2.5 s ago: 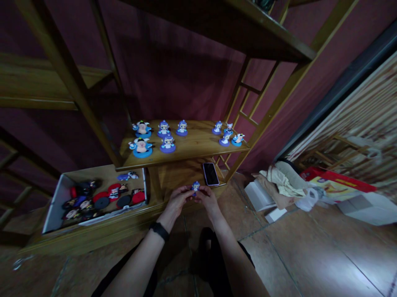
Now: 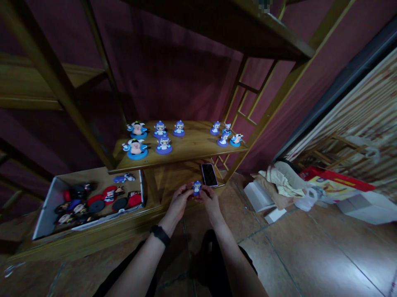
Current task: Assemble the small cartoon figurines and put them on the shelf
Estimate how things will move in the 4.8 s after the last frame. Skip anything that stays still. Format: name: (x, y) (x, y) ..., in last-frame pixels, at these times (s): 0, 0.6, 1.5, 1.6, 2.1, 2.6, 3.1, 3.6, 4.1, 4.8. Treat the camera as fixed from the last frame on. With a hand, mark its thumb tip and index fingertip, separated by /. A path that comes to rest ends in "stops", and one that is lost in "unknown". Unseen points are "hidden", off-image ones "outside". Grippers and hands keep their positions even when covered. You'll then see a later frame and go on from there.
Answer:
small purple and white cartoon figurine with round purple base: (197, 189) (197, 190) (195, 188) (197, 190) (196, 192) (190, 194) (193, 193) (197, 191) (203, 193) (203, 194)
left hand: (195, 190)/(194, 185) (197, 194)/(196, 190) (191, 193)/(192, 186) (193, 193)/(195, 187) (192, 196)/(196, 191) (188, 196)/(188, 192) (192, 196)/(190, 194) (198, 197)/(199, 193) (198, 202)/(200, 196) (197, 202)/(201, 193)
right hand: (200, 191)/(201, 187) (199, 194)/(201, 192) (195, 193)/(196, 187) (196, 192)/(197, 187) (195, 194)/(196, 189) (195, 197)/(197, 190) (197, 197)/(196, 195) (201, 195)/(201, 194) (201, 200)/(204, 195) (200, 200)/(203, 195)

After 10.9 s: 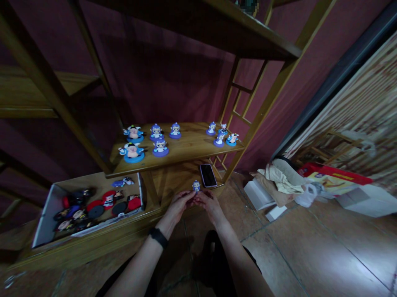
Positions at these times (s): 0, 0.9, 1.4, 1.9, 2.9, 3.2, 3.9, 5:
small purple and white cartoon figurine with round purple base: (197, 187) (198, 190) (198, 188) (199, 195) (195, 196) (198, 192) (199, 192) (199, 198)
left hand: (197, 193)/(197, 195) (197, 191)/(198, 195) (198, 194)/(197, 193) (198, 195)/(197, 192) (195, 192)/(194, 193) (195, 192)/(195, 191) (201, 198)/(200, 188) (191, 205)/(198, 193)
right hand: (199, 192)/(200, 194) (202, 190)/(201, 194) (201, 193)/(202, 193) (203, 194)/(203, 190) (201, 193)/(199, 192) (202, 193)/(202, 192) (204, 195)/(205, 192) (198, 203)/(200, 197)

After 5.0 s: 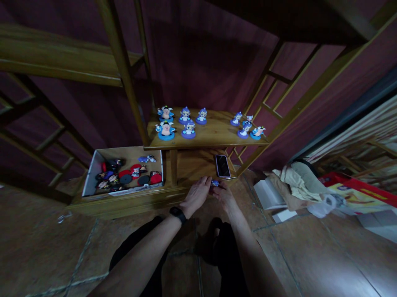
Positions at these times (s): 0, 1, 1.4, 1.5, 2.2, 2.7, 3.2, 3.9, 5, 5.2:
small purple and white cartoon figurine with round purple base: (215, 183) (214, 177) (214, 177) (214, 177) (216, 177) (213, 178) (214, 177) (212, 182) (211, 203) (214, 201)
left hand: (206, 188)/(213, 179) (216, 183)/(214, 179) (215, 185)/(213, 177) (215, 185)/(213, 177) (216, 185)/(216, 178) (216, 186)/(215, 176) (215, 185)/(214, 176) (213, 186)/(212, 182) (210, 213)/(208, 205) (211, 205)/(209, 198)
right hand: (213, 187)/(215, 183) (219, 181)/(218, 179) (217, 181)/(216, 179) (217, 181)/(216, 178) (218, 179)/(216, 178) (216, 181)/(217, 178) (216, 180)/(217, 178) (215, 183)/(214, 181) (209, 206)/(210, 199) (213, 203)/(213, 195)

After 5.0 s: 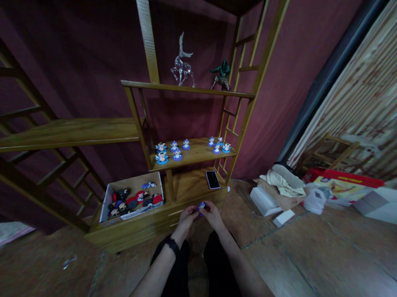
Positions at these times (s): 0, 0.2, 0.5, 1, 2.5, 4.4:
small purple and white cartoon figurine with round purple base: (202, 206) (203, 204) (209, 178) (195, 151) (193, 154) (193, 154)
left hand: (202, 213)/(200, 209) (201, 206)/(200, 203) (202, 198)/(200, 199) (206, 197)/(206, 197) unknown
right hand: (201, 209)/(201, 204) (202, 205)/(203, 200) (208, 178)/(210, 173) (193, 151)/(195, 146) (170, 195)/(164, 196) (185, 205)/(182, 206)

